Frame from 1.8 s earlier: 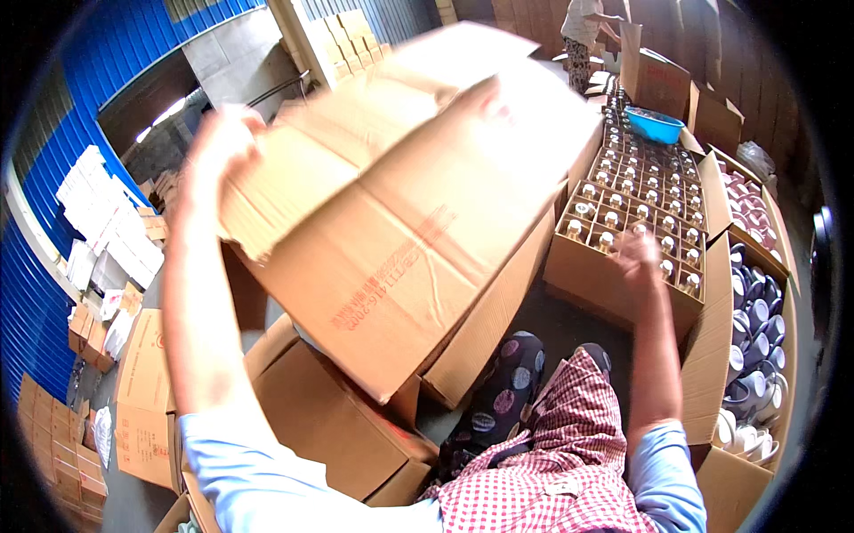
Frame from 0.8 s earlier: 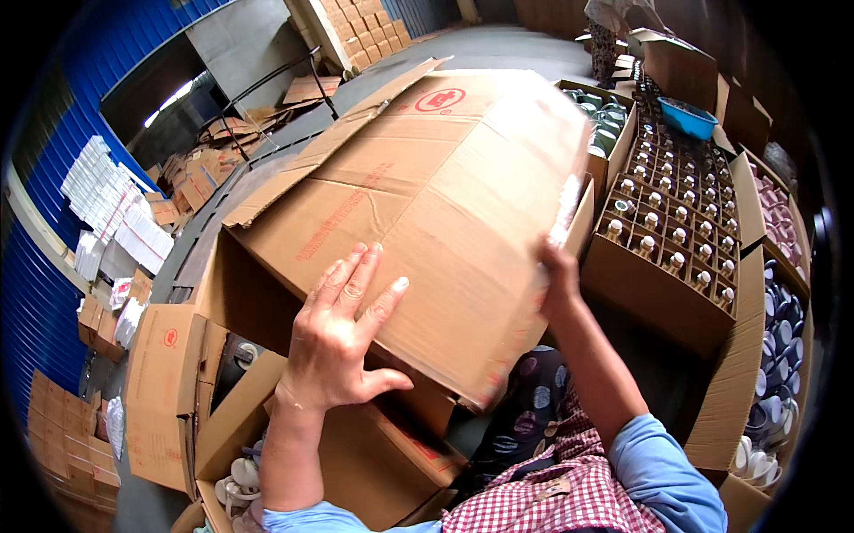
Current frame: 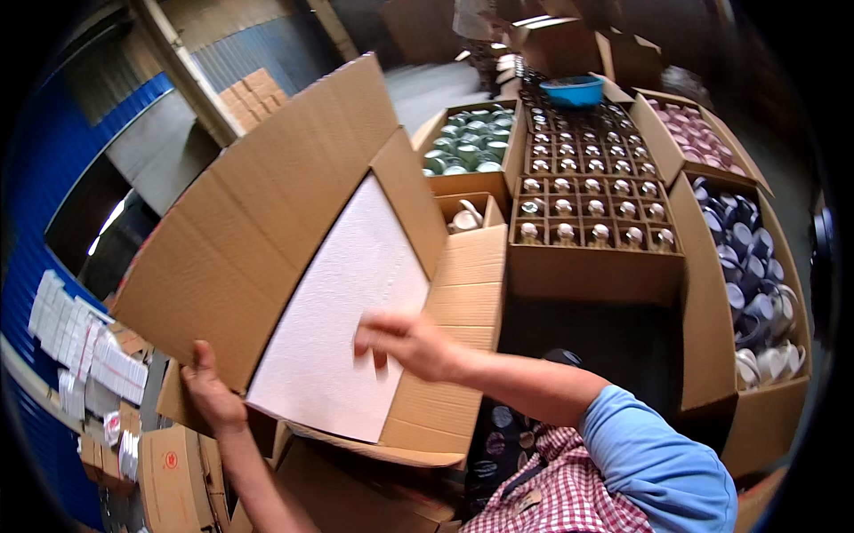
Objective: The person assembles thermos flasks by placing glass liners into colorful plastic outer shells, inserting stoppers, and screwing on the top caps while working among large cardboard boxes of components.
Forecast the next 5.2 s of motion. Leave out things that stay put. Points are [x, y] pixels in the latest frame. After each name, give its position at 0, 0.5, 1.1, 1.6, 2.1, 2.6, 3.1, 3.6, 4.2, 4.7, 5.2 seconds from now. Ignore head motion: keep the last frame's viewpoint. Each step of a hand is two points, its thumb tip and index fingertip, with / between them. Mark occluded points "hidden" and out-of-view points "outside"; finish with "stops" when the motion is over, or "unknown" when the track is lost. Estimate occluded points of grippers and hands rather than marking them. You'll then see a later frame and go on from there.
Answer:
brown cardboard carton with red print: [347, 286] [331, 295] [428, 279] [434, 271] [430, 329] [315, 362] [95, 430] [185, 444] stops
white foam sheet: [344, 313] [484, 286] [668, 236] hidden hidden hidden hidden hidden hidden hidden hidden
left hand: [192, 341]/[200, 329] [207, 302]/[221, 288] [458, 289]/[453, 280] [330, 365]/[315, 365] [397, 415]/[389, 412] [324, 472]/[313, 470] [116, 478]/[123, 480] [405, 366]/[403, 359] [468, 351]/[455, 331] [462, 358]/[449, 345] [472, 278]/[464, 273]
right hand: [354, 335]/[350, 348] [507, 272]/[505, 270] [735, 296]/[732, 293] unknown

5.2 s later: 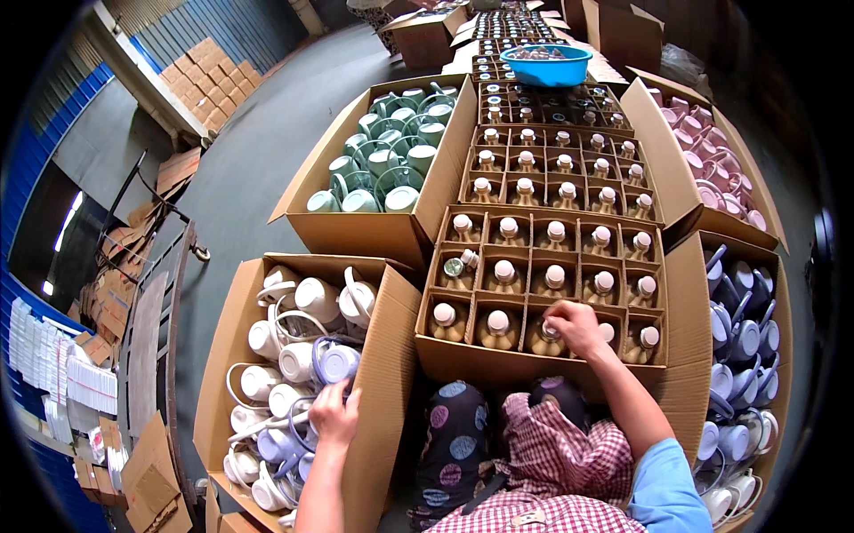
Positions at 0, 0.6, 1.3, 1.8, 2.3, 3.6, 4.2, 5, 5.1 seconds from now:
cardboard box of green flasks: [380, 167] [380, 177] [377, 212] [396, 176] stops
green thermos shell with handle: [402, 200] [402, 200] [402, 200] [398, 265] [258, 224] [453, 390] [464, 392] [484, 385] [484, 385]
dark green round base cap: hidden hidden hidden hidden [371, 209] [413, 288] [431, 296] [462, 300] [462, 300]
cream thermos in plastic wrap: hidden hidden hidden hidden hidden [254, 424] [214, 325] [340, 232] [339, 231]
small pale pink stopper: [470, 259] [477, 251] hidden hidden [454, 266] stops
left hand: [358, 391]/[348, 384] [434, 214]/[420, 220] [418, 284]/[405, 286] [400, 256]/[390, 247] [163, 234]/[169, 250] [222, 421]/[224, 421] [104, 354]/[111, 364] [280, 181]/[287, 182] [282, 176]/[290, 177]
right hand: [547, 320]/[548, 320] [474, 260]/[477, 261] [445, 283]/[454, 281] [447, 280]/[452, 276] [454, 223]/[448, 222] [395, 307]/[414, 291] [413, 316]/[426, 296] [373, 222]/[371, 217] [363, 222]/[364, 214]

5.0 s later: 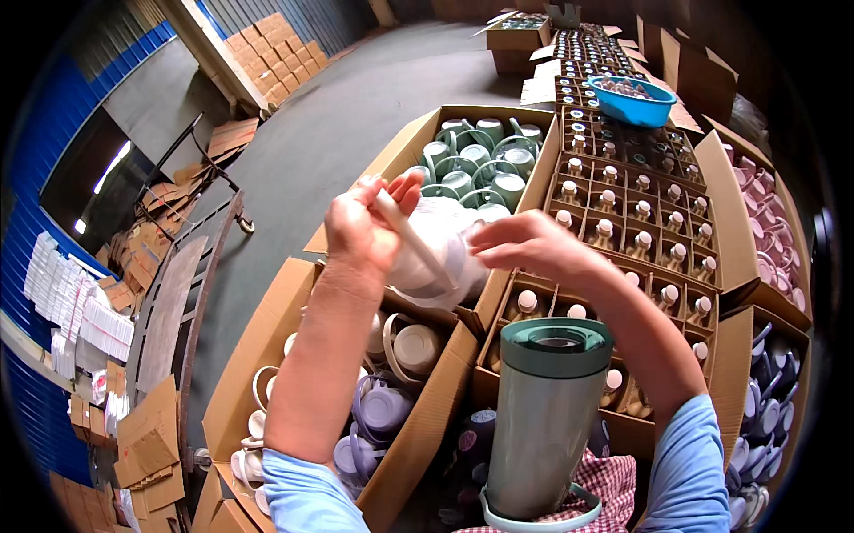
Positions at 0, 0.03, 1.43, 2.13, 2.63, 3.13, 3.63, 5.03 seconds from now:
green thermos shell with handle: [544, 426] [544, 426] [544, 426] [544, 426] [544, 426] [498, 450] [504, 463] [504, 463]
dark green round base cap: [556, 344] [556, 344] [556, 344] [556, 344] [556, 344] [486, 372] [503, 383] [490, 248]
cream thermos in plastic wrap: [434, 253] [433, 252] [531, 181] [443, 217] [459, 276] stops
clear plastic bag: hidden hidden [464, 303] [296, 260] [344, 249] [335, 268] stops
left hand: [372, 181]/[381, 183] [376, 175]/[385, 178] [443, 305]/[446, 303] [209, 321]/[209, 321] [331, 319]/[322, 301] [391, 350]/[481, 302] [342, 301]/[384, 276] [399, 183]/[457, 186]
right hand: [482, 255]/[474, 245] [471, 252]/[465, 239] [657, 122]/[651, 131] [470, 141]/[479, 149] [501, 229]/[488, 215] [511, 369]/[486, 352] [718, 304]/[646, 235] [509, 296]/[504, 234]

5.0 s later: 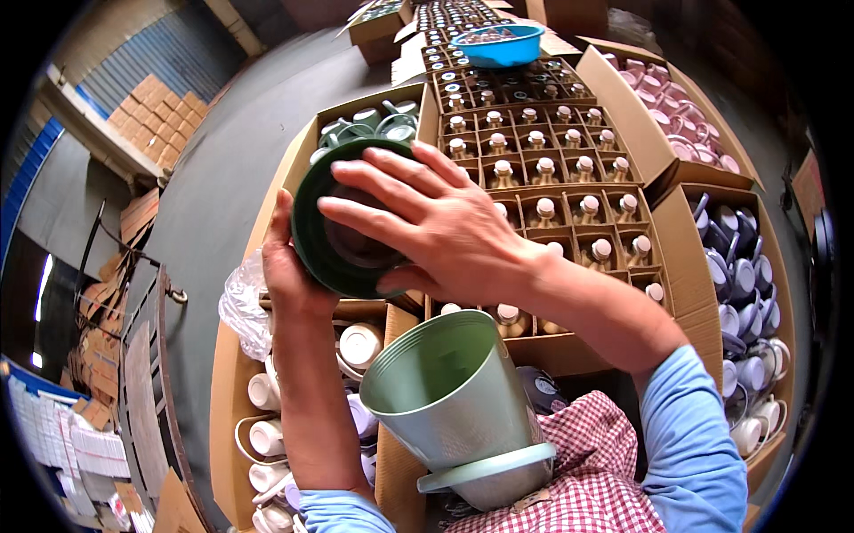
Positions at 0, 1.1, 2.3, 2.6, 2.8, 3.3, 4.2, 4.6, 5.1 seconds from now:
green thermos shell with handle: [464, 413] [464, 413] [464, 413] [464, 413] [464, 413] [464, 413] [489, 416] [489, 410] [482, 415]
dark green round base cap: [360, 220] [387, 273] [291, 351] [319, 304] [328, 304] [411, 332] [455, 329] [459, 322] [450, 331]
silvery glass liner: [510, 321] hidden [435, 359] [446, 370] [453, 380] [485, 371] hidden hidden hidden
left hand: [270, 196]/[323, 178] [375, 292]/[389, 274] [317, 325]/[356, 301] [278, 328]/[291, 295] [281, 332]/[292, 301] [398, 405]/[380, 338] [463, 384]/[447, 351] [455, 378]/[438, 344] [436, 396]/[442, 338]
right hand: [405, 259]/[366, 202] [498, 287]/[482, 263] [460, 324]/[424, 300] [499, 359]/[437, 341] [474, 378]/[451, 347] [471, 221]/[450, 239] [472, 268]/[464, 291] [466, 267]/[457, 291] [483, 238]/[453, 264]

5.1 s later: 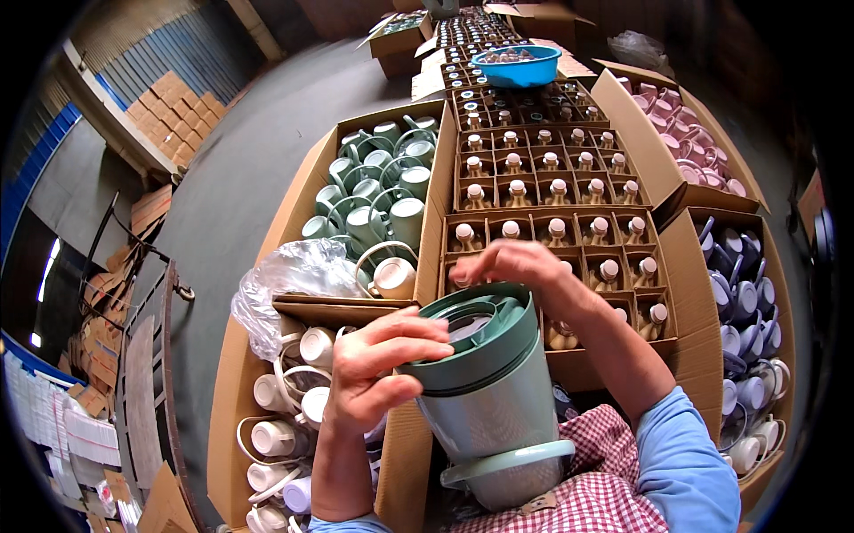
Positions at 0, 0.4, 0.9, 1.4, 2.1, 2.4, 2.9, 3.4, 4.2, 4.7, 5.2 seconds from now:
green thermos shell with handle: [494, 416] [490, 417] [499, 419] [510, 442] [544, 420] [553, 427] [603, 435] [555, 420] [536, 451] [533, 459] [497, 468]
dark green round base cap: [470, 333] [466, 339] [474, 352] [492, 364] [547, 315] [566, 322] [664, 341] [566, 318] [528, 362] [525, 365] [515, 374]
left hand: [454, 392]/[462, 339] [430, 382]/[455, 345] [398, 318]/[461, 343] [413, 322]/[467, 340] [485, 272]/[528, 304] [512, 279]/[548, 300] [574, 359]/[582, 361] [521, 339]/[541, 344] [518, 416]/[505, 380] [542, 415]/[533, 383] [509, 427]/[508, 396]
right hand: [501, 251]/[471, 274] [500, 273]/[470, 315] [484, 320]/[490, 326] [452, 240]/[480, 285] [478, 187]/[509, 248] [521, 178]/[548, 239] [667, 173]/[626, 208] [633, 152]/[580, 162] [584, 247]/[499, 312] [603, 270]/[524, 347] [587, 340]/[531, 349]

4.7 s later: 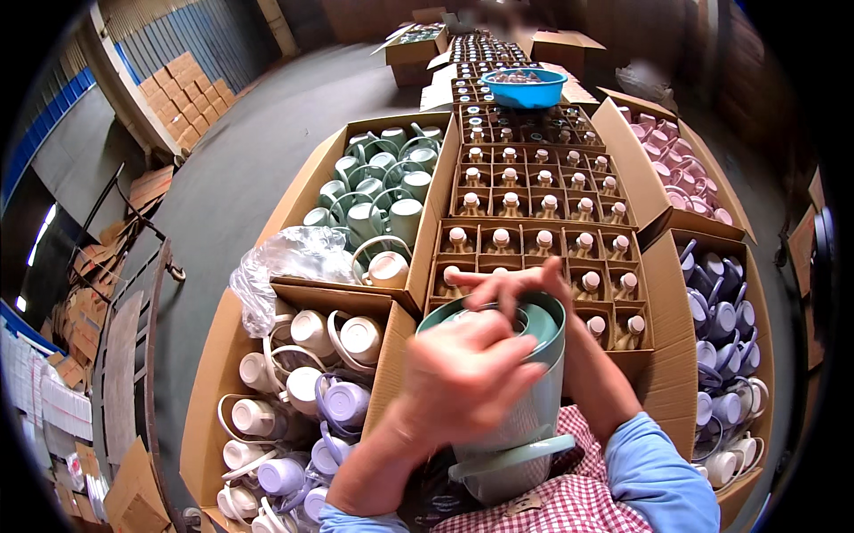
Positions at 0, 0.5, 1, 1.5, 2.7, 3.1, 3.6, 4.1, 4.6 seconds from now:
green thermos shell with handle: [514, 416] [474, 426] [506, 449] [479, 487] [432, 426] [432, 426] [453, 426] [477, 392] [479, 403]
dark green round base cap: [507, 330] [498, 339] [531, 378] [479, 439] [435, 366] [435, 366] [427, 354] [443, 280] [417, 331]
clear plastic bag: [287, 266] [287, 266] [287, 266] [287, 266] [302, 274] [368, 279] [478, 339] [462, 261] [465, 358]
left hand: [521, 375]/[514, 346] [492, 382]/[492, 355] [503, 338]/[526, 351] [491, 345]/[509, 360] [351, 279]/[345, 263] [348, 324]/[320, 299] [384, 382]/[381, 359] [412, 359]/[426, 356] [549, 478]/[544, 466]
right hand: [577, 253]/[507, 318] [562, 311]/[513, 328] [538, 363]/[531, 349] [513, 444]/[498, 447] [400, 268]/[409, 254] [425, 284]/[417, 281] [521, 473]/[516, 468] [581, 498]/[566, 476] [579, 472]/[587, 451]

